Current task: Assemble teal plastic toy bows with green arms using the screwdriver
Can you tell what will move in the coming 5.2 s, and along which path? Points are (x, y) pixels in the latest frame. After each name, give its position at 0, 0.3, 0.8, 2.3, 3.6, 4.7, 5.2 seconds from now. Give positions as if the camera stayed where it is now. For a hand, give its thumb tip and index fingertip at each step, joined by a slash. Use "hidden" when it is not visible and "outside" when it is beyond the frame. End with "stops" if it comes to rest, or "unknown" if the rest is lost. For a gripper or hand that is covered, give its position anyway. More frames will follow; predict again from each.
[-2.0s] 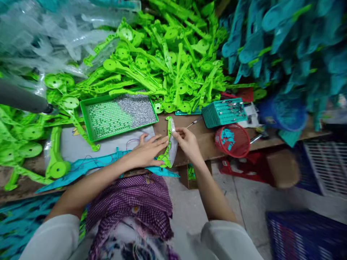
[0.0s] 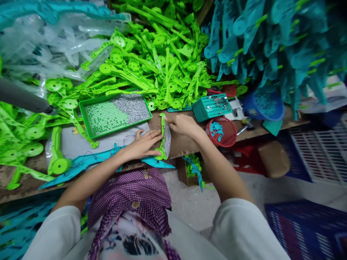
left hand: (161, 152)/(165, 137) (159, 150)/(165, 144) (159, 154)/(163, 150) (162, 153)/(165, 141) (157, 158)/(163, 148) stops
right hand: (168, 123)/(169, 122) (168, 121)/(169, 121) (168, 121)/(169, 122) (167, 142)/(167, 137) (168, 143)/(168, 139) (168, 136)/(168, 123) (165, 127)/(162, 128)

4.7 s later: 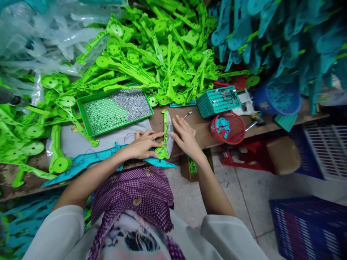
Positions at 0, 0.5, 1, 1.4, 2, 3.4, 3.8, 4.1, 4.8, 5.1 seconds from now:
right hand: (171, 133)/(170, 120) (167, 124)/(164, 125) (168, 124)/(165, 121) (169, 123)/(164, 120) (170, 123)/(164, 118) (173, 145)/(178, 133) (172, 144)/(177, 133) (173, 144)/(177, 133) (173, 144)/(177, 134) (173, 145)/(176, 137)

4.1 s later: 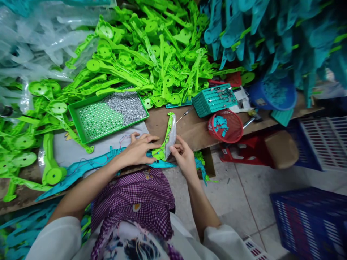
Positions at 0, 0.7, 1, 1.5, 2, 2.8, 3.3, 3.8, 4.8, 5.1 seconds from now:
left hand: (156, 159)/(163, 148) (156, 158)/(163, 148) (156, 158)/(162, 148) (156, 158)/(162, 148) (156, 158)/(162, 148) (155, 159)/(161, 152) (155, 158)/(161, 151) (156, 159)/(162, 155) (155, 158)/(160, 152) (155, 159)/(159, 153)
right hand: (170, 146)/(174, 135) (170, 147)/(174, 135) (170, 147)/(173, 139) (172, 146)/(173, 144) (169, 146)/(171, 144) (172, 147)/(173, 135) (166, 151)/(163, 149) (164, 146)/(163, 143) (163, 146)/(162, 142) (173, 142)/(170, 138)

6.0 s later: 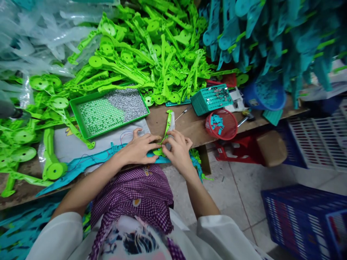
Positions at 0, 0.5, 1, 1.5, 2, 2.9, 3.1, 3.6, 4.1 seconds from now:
left hand: (157, 155)/(162, 148) (157, 152)/(161, 148) (157, 152)/(162, 148) (158, 152)/(161, 151) (158, 152)/(161, 151) (158, 152)/(161, 151) (158, 153)/(161, 151) (158, 151)/(162, 148) (164, 144)/(164, 137)
right hand: (164, 145)/(163, 145) (164, 142)/(164, 142) (164, 139)/(165, 138) (174, 126)/(171, 117) (171, 124)/(165, 118) (172, 123)/(166, 113) (173, 121)/(166, 111) (173, 113)/(172, 111) (173, 113)/(172, 111)

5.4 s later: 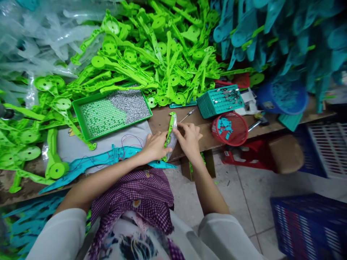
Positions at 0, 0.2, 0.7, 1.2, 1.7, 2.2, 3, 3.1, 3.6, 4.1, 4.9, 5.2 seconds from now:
green toy bow arm with clear plastic blade: (170, 135) (172, 135) (176, 135) (178, 136) (178, 136) (178, 136) (177, 138) (177, 137) (179, 137) (179, 137) (175, 137) (175, 138)
left hand: (170, 148)/(169, 134) (171, 150)/(171, 135) (172, 153)/(175, 141) (173, 152)/(177, 145) (173, 153)/(178, 144) (173, 154)/(179, 143) (174, 154)/(181, 143) (175, 154)/(181, 143) (175, 155)/(182, 144) (173, 154)/(180, 141) (173, 153)/(177, 142) (173, 145)/(177, 142)
right hand: (175, 128)/(176, 125) (175, 128)/(178, 125) (178, 129)/(177, 127) (184, 123)/(178, 125) (185, 118)/(183, 119) (187, 118)/(184, 120) (186, 117)/(186, 120) (186, 116)/(186, 120) (189, 118)/(187, 119) (189, 119)/(188, 120) (182, 117)/(183, 119) (182, 116)/(180, 120)

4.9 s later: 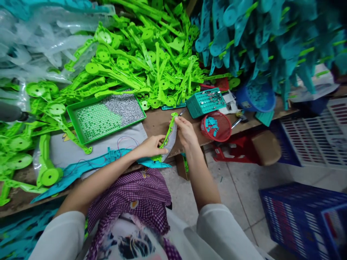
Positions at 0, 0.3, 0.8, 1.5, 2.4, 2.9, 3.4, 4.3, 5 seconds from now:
left hand: (168, 152)/(171, 141) (167, 144)/(171, 142) (165, 145)/(172, 140) (173, 128)/(171, 120) (170, 127)/(167, 123) (167, 152)/(166, 135) (166, 151)/(168, 138) (166, 150)/(167, 137) (166, 150)/(166, 136)
right hand: (174, 117)/(174, 120) (174, 117)/(172, 121) (170, 126)/(171, 124) (173, 126)/(170, 123) (168, 126)/(168, 124) (168, 126)/(168, 124) (166, 119)/(168, 124) (166, 117)/(167, 121) (167, 116)/(168, 120)

